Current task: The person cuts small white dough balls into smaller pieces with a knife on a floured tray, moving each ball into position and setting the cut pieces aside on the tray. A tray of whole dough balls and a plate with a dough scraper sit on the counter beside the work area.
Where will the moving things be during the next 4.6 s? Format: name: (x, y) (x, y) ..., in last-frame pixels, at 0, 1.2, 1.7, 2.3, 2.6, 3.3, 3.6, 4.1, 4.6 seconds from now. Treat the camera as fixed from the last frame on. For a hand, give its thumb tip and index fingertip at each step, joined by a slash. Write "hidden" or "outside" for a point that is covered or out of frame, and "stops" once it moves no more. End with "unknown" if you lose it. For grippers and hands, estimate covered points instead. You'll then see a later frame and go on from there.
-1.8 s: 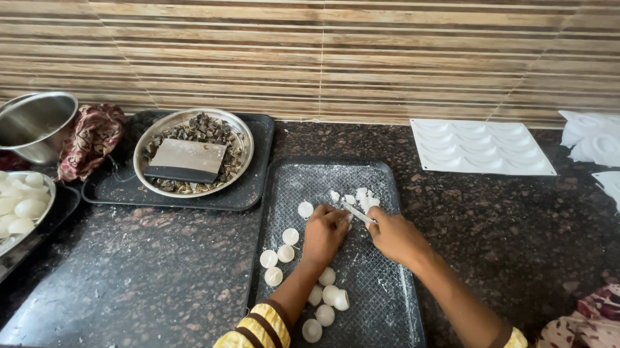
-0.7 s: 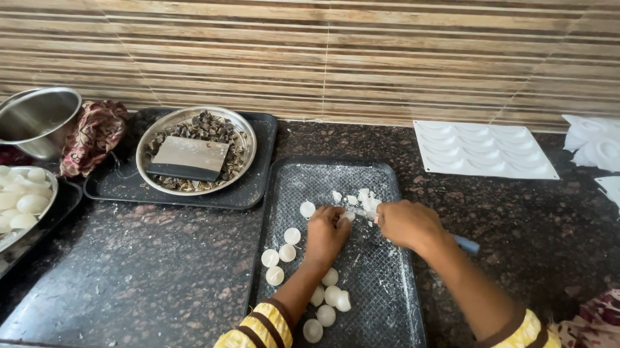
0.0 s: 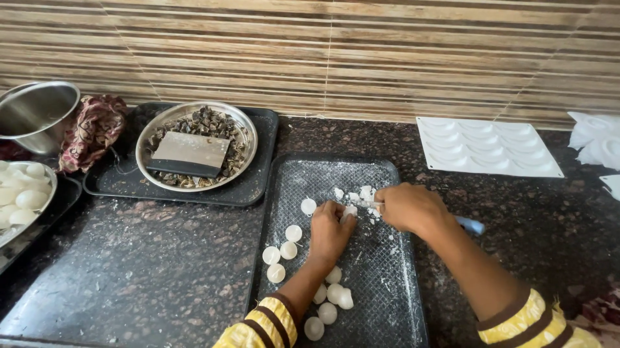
knife with blue handle: (415, 214) (410, 210) (408, 211) (409, 208) (408, 208) (407, 207) (405, 207) (399, 200) (396, 197)

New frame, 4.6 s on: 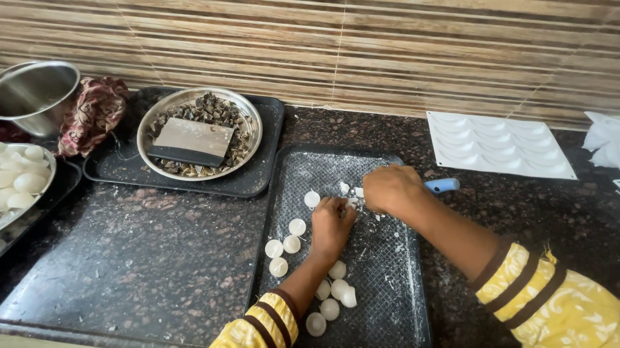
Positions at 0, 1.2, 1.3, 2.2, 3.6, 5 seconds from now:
knife with blue handle: (403, 193) (369, 164) (370, 162) (373, 214) (373, 169) (370, 220)
right hand: (382, 201)/(380, 197) (361, 189)/(360, 187) (360, 189)/(358, 185) (366, 210)/(363, 206) (355, 191)/(354, 190) (365, 220)/(360, 218)

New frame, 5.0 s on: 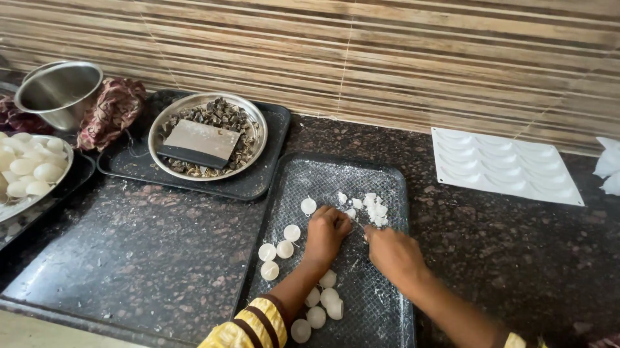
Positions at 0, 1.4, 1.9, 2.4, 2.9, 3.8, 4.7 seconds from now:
knife with blue handle: (378, 238) (386, 203) (377, 231) (380, 235) (380, 235) (384, 231) (417, 236)
left hand: (346, 222)/(343, 220) (348, 221)/(344, 217) (347, 221)/(345, 218) (347, 223)/(346, 221) (348, 225)/(348, 211) stops
right hand: (372, 238)/(367, 235) (358, 207)/(356, 202) (367, 232)/(369, 234) (380, 241)/(376, 237) (379, 236)/(382, 238) (376, 225)/(380, 228) (390, 223)/(381, 219)

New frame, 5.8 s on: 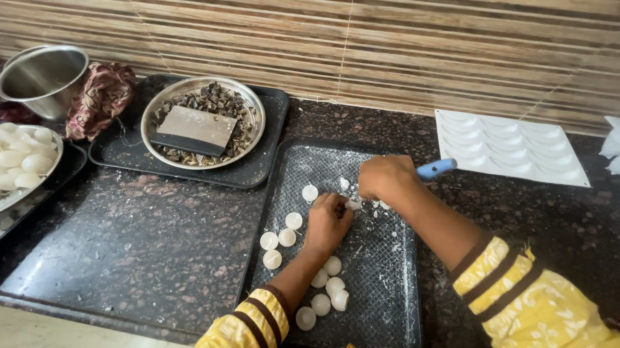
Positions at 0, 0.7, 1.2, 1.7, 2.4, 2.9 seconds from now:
knife with blue handle: (402, 180) (374, 163) (377, 161) (383, 168) (380, 219) (384, 219)
right hand: (374, 191)/(374, 188) (364, 188)/(365, 192) (364, 193)/(364, 195) (367, 192)/(367, 193) (373, 214)/(376, 218) (388, 221)/(385, 221)

